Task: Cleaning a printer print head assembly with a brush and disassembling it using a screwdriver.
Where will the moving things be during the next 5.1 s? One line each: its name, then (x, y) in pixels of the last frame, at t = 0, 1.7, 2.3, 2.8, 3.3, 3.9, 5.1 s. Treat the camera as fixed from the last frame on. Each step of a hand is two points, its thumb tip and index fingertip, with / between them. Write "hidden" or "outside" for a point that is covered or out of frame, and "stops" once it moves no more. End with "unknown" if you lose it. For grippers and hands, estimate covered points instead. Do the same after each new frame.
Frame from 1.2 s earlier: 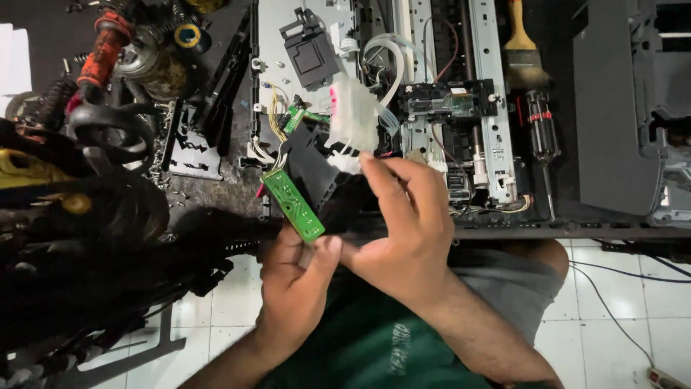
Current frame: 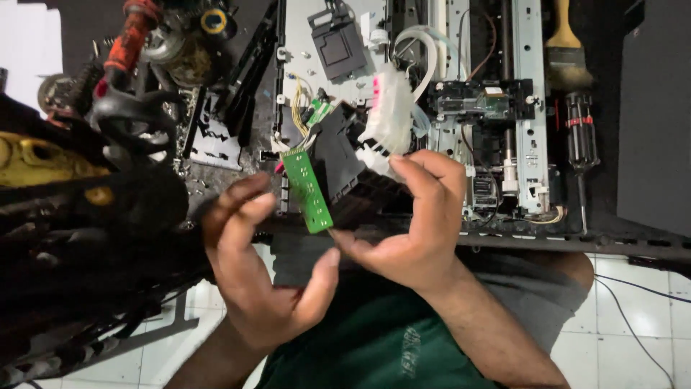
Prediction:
black print head assembly with green circuit board and white ink dampers: (345, 168) (341, 169) (357, 161) (340, 139) (321, 144) (294, 173) (301, 143)
left hand: (320, 248)/(265, 198) (316, 193)/(291, 95) (357, 239)/(347, 231) (368, 200)/(320, 161) (368, 195)/(269, 158) (338, 217)/(238, 203) (308, 210)/(237, 150)
right hand: (331, 225)/(402, 156) (339, 218)/(390, 180) (356, 235)/(418, 170) (384, 246)/(401, 179) (383, 264)/(375, 197) (368, 273)/(355, 210) (365, 236)/(353, 185)

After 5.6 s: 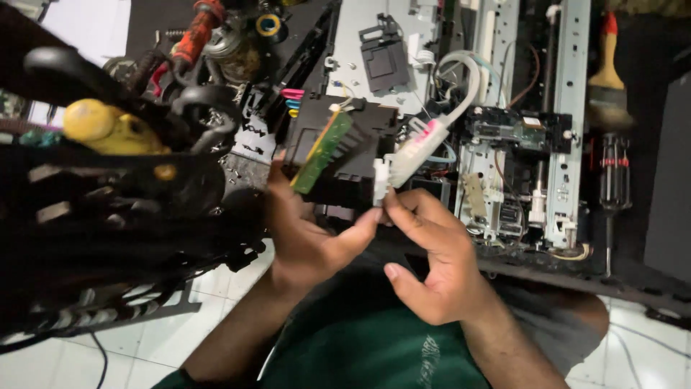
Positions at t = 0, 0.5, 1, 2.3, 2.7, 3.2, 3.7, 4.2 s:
left hand: (373, 212)/(289, 154) (369, 209)/(301, 154) (379, 202)/(292, 149) (357, 202)/(288, 130) (367, 185)/(322, 133) (366, 185)/(329, 139) (366, 182)/(315, 168) (366, 184)/(299, 125)
right hand: (387, 260)/(385, 192) (379, 265)/(384, 188) (389, 264)/(387, 197) (369, 204)/(400, 108) (382, 196)/(402, 106) (382, 198)/(401, 106) (374, 200)/(394, 112) (368, 210)/(438, 93)

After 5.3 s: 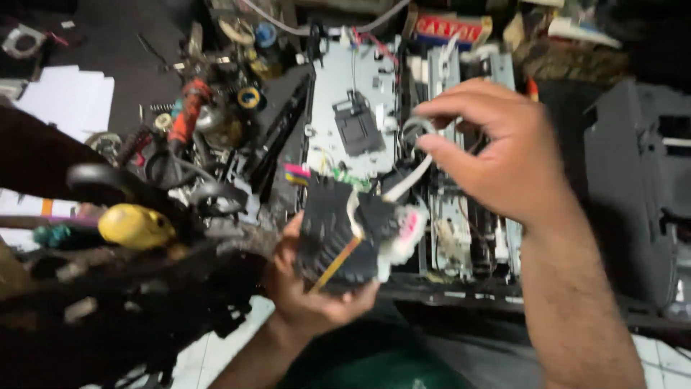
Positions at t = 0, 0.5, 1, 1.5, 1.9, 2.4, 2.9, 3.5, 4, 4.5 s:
black print head assembly with green circuit board and white ink dampers: (345, 232) (361, 276) (354, 279) (339, 230) (336, 208) (338, 207) (337, 208) (342, 213) stops
small metal screw: hidden hidden hidden hidden hidden (402, 262) (390, 254) (382, 257) stops
left hand: (373, 282)/(304, 228) (338, 270)/(339, 249) (360, 302)/(312, 238) (371, 273)/(311, 222) (361, 258)/(283, 223) (363, 251)/(285, 221) (360, 253)/(283, 220) (371, 260)/(294, 221) (371, 255)/(300, 223) (373, 255)/(305, 223)
right hand: (422, 136)/(415, 114) (336, 133)/(338, 131) (328, 147)/(332, 145) (426, 158)/(431, 158) (441, 276)/(453, 266) (400, 266)/(413, 263) (390, 257)/(396, 252) (382, 260)/(387, 260) stops

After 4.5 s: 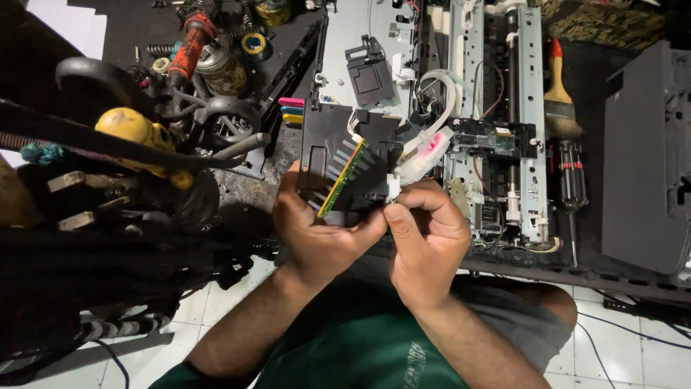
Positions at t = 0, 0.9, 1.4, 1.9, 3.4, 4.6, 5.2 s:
black print head assembly with green circuit board and white ink dampers: (352, 162) (352, 163) (354, 165) (354, 165) (322, 162) (347, 156) (341, 151)
black and red multi-bit screwdriver: (571, 182) (571, 182) (571, 182) (571, 182) (571, 182) (615, 182) outside
left hand: (382, 205)/(312, 167) (383, 204)/(321, 172) (383, 204)/(323, 173) (384, 204)/(314, 170) (353, 210)/(268, 184) (381, 198)/(324, 166) (375, 198)/(294, 160)
right hand: (392, 203)/(400, 204) (392, 201)/(402, 201) (399, 199)/(403, 203) (401, 203)/(401, 201) (648, 225)/(648, 208) (617, 199)/(611, 169) outside

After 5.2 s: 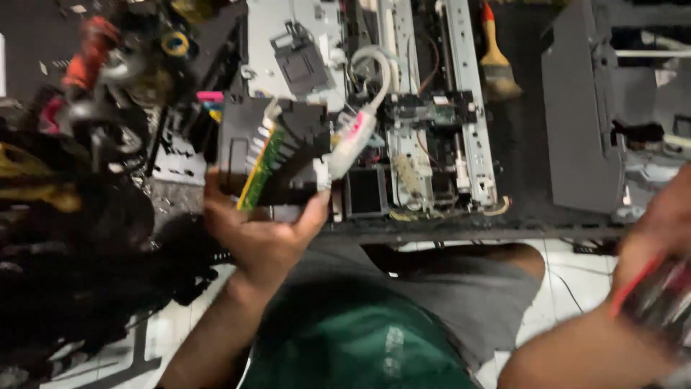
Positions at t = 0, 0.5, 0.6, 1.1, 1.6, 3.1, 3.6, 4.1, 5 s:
black and red multi-bit screwdriver: (653, 303) (494, 286) (488, 281) (456, 262) (411, 214) (399, 209) (384, 197) (405, 198) (385, 260)
left hand: (322, 196)/(227, 170) (322, 197)/(228, 170) (322, 197)/(237, 170) (323, 199)/(238, 169) (323, 199)/(251, 171) stops
right hand: outside (483, 229)/(461, 252) (468, 231)/(452, 258) (445, 241)/(430, 246) (412, 213)/(409, 213) (406, 217)/(414, 203) (421, 196)/(403, 194) (394, 219)/(419, 192) (381, 202)/(411, 219)

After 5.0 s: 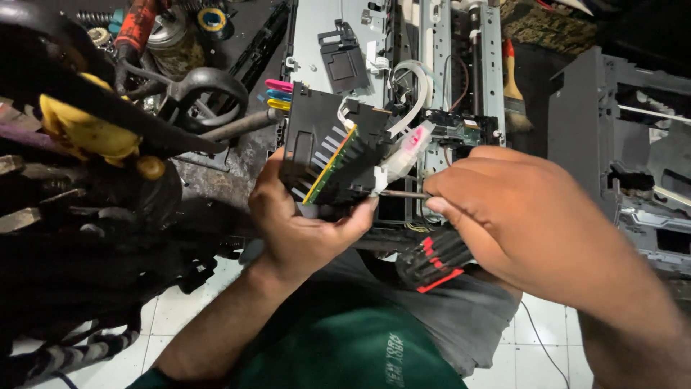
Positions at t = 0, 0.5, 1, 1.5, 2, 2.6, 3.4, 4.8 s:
black and red multi-bit screwdriver: (441, 257) (433, 268) (459, 285) (447, 287) (505, 319) (540, 367) (467, 345) (472, 260)
left hand: (371, 198)/(304, 156) (369, 198)/(284, 147) (373, 201)/(294, 161) (374, 201)/(294, 152) (374, 202)/(293, 153) (372, 195)/(310, 156) (361, 197)/(278, 153) (374, 200)/(317, 163)
right hand: (437, 203)/(465, 222) (433, 203)/(426, 210) (431, 215)/(438, 211) (419, 213)/(422, 214) (506, 257)/(520, 250) (619, 352)/(594, 311) (475, 360)/(462, 299) (450, 273)/(439, 222)

